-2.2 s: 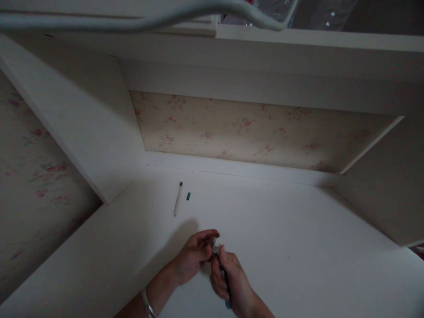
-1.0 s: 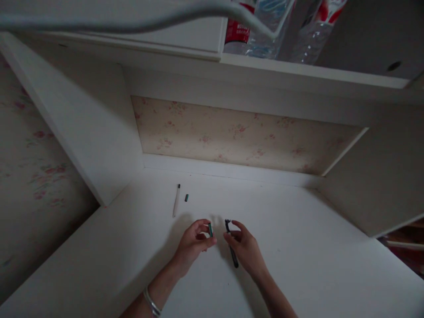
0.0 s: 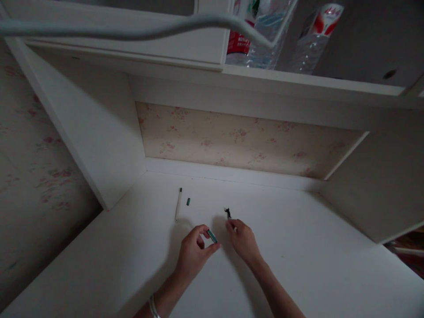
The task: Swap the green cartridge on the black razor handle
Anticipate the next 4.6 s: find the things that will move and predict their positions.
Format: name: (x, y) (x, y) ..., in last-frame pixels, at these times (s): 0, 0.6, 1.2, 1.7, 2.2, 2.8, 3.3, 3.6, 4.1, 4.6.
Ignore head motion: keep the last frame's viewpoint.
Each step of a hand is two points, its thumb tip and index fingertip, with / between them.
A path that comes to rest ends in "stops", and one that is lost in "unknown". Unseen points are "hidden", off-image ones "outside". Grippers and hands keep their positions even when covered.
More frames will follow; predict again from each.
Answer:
green razor cartridge: (213, 237) (219, 242) (220, 242) hidden hidden (212, 230) (213, 228) stops
white toothbrush: (178, 204) (178, 204) (178, 204) (179, 201) (175, 193) (237, 237) (227, 244) (224, 245) stops
left hand: (218, 244)/(210, 231) (224, 257)/(219, 233) (217, 243)/(222, 239) (210, 246)/(211, 248) (207, 238)/(213, 237) (209, 232)/(212, 226) (212, 230)/(211, 226) (211, 231)/(214, 227) (213, 234)/(214, 232) (212, 232)/(214, 232)
right hand: (228, 222)/(225, 226) (223, 239)/(219, 245) (222, 215)/(218, 220) (172, 217)/(175, 209) (179, 208)/(177, 195) (236, 237)/(234, 242) (228, 247)/(221, 250) (225, 249)/(218, 254) (223, 252)/(217, 258) (224, 251)/(218, 257)

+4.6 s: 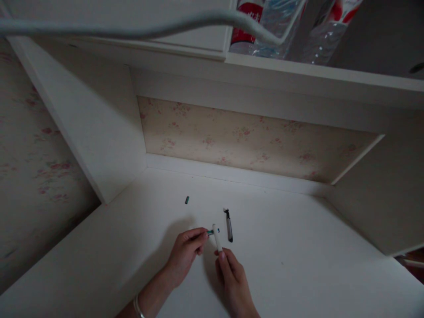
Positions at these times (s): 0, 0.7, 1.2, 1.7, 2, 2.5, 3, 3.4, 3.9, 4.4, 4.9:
right hand: (220, 254)/(213, 260) (221, 254)/(214, 262) (219, 255)/(213, 265) (217, 258)/(210, 264) (216, 258)/(210, 259) (216, 258)/(211, 265) (216, 258)/(212, 269) (217, 258)/(213, 271) (222, 253)/(216, 262) (216, 257)/(211, 267) (220, 255)/(214, 263)

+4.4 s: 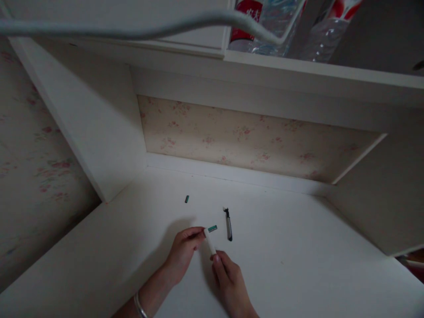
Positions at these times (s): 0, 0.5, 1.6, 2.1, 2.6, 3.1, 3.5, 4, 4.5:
white toothbrush: (213, 252) (220, 248) (223, 247) (216, 251) (211, 251) (218, 248) (213, 250) (213, 250) (224, 246)
right hand: (216, 256)/(211, 266) (220, 254)/(214, 262) (222, 252)/(217, 261) (216, 256)/(210, 262) (212, 257)/(207, 259) (216, 255)/(210, 259) (213, 257)/(207, 262) (213, 256)/(208, 262) (224, 253)/(217, 256)

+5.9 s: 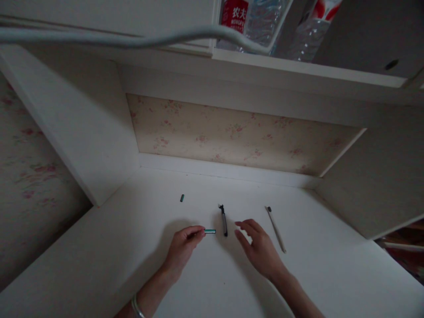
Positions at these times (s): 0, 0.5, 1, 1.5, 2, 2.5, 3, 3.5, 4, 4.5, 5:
black razor handle: (224, 221) (224, 221) (224, 221) (224, 221) (224, 221) (224, 221) (224, 221) (224, 221) (225, 217) (221, 232) (216, 242)
green razor cartridge: (209, 231) (209, 234) (273, 215) (284, 224) stops
green razor cartridge: (182, 198) (182, 198) (182, 198) (182, 198) (182, 198) (182, 198) (182, 198) (182, 198) (181, 198) (193, 203) (199, 218)
left hand: (206, 231)/(206, 230) (207, 232)/(208, 234) (208, 234)/(210, 240) (209, 237)/(211, 244) (210, 238)/(211, 243) (210, 238)/(212, 244) (210, 238)/(210, 246) (190, 207)/(193, 207) (182, 202)/(187, 195) (191, 202)/(195, 199) (193, 220)/(197, 214)
right hand: (240, 231)/(235, 225) (215, 238)/(213, 235) (274, 218)/(273, 222) (284, 225)/(291, 232) (285, 227)/(289, 232) (285, 227)/(289, 231) (286, 226)/(285, 230) (236, 222)/(233, 221) (224, 217)/(224, 211) (222, 220)/(216, 217) (220, 223)/(210, 230)

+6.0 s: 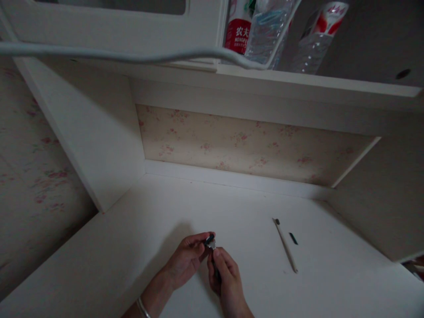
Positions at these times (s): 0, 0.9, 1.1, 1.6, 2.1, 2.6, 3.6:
black razor handle: (216, 265) (215, 269) (215, 269) (216, 270) (219, 280) (215, 275) (217, 270)
green razor cartridge: (209, 239) (207, 242) (208, 242) (208, 245) (207, 252) (208, 247) (211, 240)
left hand: (204, 247)/(206, 235) (203, 249)/(206, 238) (203, 249)/(206, 238) (202, 254)/(205, 241) (201, 258)/(207, 249) (202, 253)/(206, 244) (210, 243)/(214, 237)
right hand: (215, 250)/(211, 263) (214, 252)/(212, 271) (214, 252)/(212, 270) (213, 253)/(213, 272) (213, 256)/(207, 273) (214, 253)/(206, 267) (221, 243)/(208, 254)

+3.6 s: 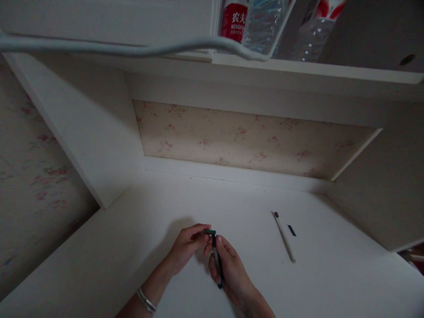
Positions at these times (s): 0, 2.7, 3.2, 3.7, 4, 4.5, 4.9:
black razor handle: (217, 261) (271, 232) stops
green razor cartridge: (210, 232) (266, 216) stops
right hand: (220, 236)/(208, 246) (245, 242)/(241, 243) (210, 236)/(206, 249) (214, 239)/(215, 259) (214, 242)/(215, 262) (213, 247)/(214, 261) (212, 249)/(209, 254)

